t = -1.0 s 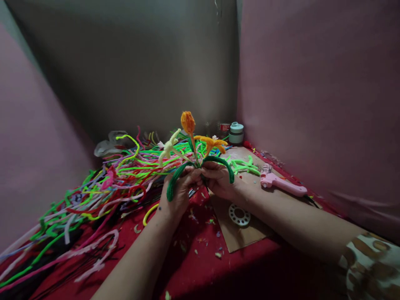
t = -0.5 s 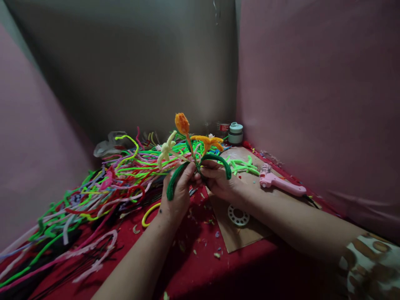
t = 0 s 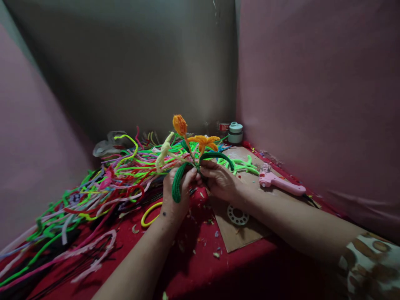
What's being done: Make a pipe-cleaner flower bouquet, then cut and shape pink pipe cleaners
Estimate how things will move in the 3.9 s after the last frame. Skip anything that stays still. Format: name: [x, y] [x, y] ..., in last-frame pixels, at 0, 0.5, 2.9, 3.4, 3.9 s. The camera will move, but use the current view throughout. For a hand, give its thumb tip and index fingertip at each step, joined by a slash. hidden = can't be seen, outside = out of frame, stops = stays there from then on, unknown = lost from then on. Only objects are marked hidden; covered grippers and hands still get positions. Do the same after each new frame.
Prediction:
left hand: [197, 168]/[198, 176] [196, 168]/[195, 170] [195, 171]/[190, 172] [194, 173]/[192, 176] unknown
right hand: [198, 171]/[199, 164] [200, 169]/[200, 165] [199, 172]/[202, 175] [198, 171]/[199, 176] [202, 167]/[197, 166]

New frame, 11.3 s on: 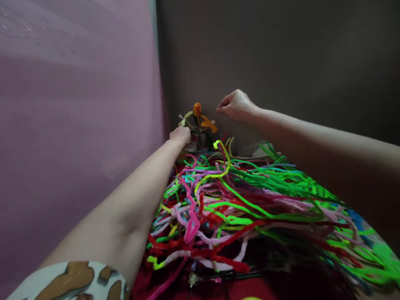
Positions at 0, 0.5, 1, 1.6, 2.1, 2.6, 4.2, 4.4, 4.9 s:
left hand: [187, 137]/[188, 132] [183, 137]/[179, 134] [192, 90]/[193, 97] outside outside [277, 217]/[269, 202] [290, 250]/[286, 242] [293, 257]/[292, 249] [298, 263]/[294, 255]
right hand: [219, 110]/[220, 111] [258, 127]/[254, 130] unknown

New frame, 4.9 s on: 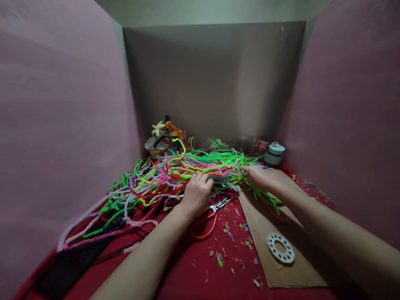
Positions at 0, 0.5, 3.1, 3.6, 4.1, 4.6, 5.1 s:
light green pipe-cleaner bundle: [255, 187] [264, 190] hidden [262, 187] stops
left hand: [209, 186]/[211, 186] [208, 189]/[211, 188] [210, 188]/[210, 188] [201, 173]/[198, 161] [199, 177]/[199, 174] [200, 174]/[203, 171] [200, 172]/[205, 164]
right hand: [249, 175]/[240, 172] [273, 181]/[266, 179] unknown

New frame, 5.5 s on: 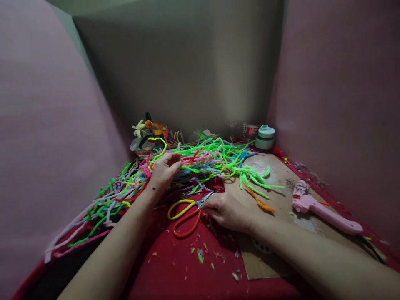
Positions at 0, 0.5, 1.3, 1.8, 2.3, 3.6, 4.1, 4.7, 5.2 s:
orange and yellow pipe-cleaner flower bouquet: [149, 130] [149, 130] [149, 130] [149, 130] [149, 130] [150, 151] [147, 139] [144, 127] [142, 128]
pale pink pipe cleaner: hidden hidden [150, 197] [155, 199] [165, 209] [163, 198] stops
left hand: [182, 161]/[183, 158] [158, 164]/[163, 161] [178, 183]/[179, 177] [183, 183]/[183, 180] [189, 185]/[189, 184] [139, 149]/[145, 142] [132, 143]/[134, 140] [144, 137]/[141, 130] [135, 134]/[135, 128]
right hand: [206, 210]/[201, 215] [208, 210]/[201, 216] [187, 188]/[183, 188] [197, 190]/[194, 191] [166, 148]/[166, 148] [157, 144]/[155, 144] unknown

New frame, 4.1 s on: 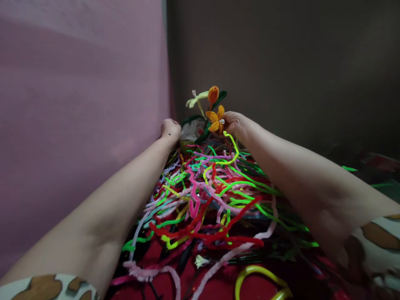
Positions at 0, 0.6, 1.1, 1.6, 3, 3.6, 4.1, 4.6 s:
orange and yellow pipe-cleaner flower bouquet: [203, 128] [202, 111] [200, 110] [195, 109] [214, 122] stops
left hand: [183, 126]/[185, 123] [200, 123]/[198, 113] [191, 116]/[193, 109] [186, 114]/[187, 109] unknown

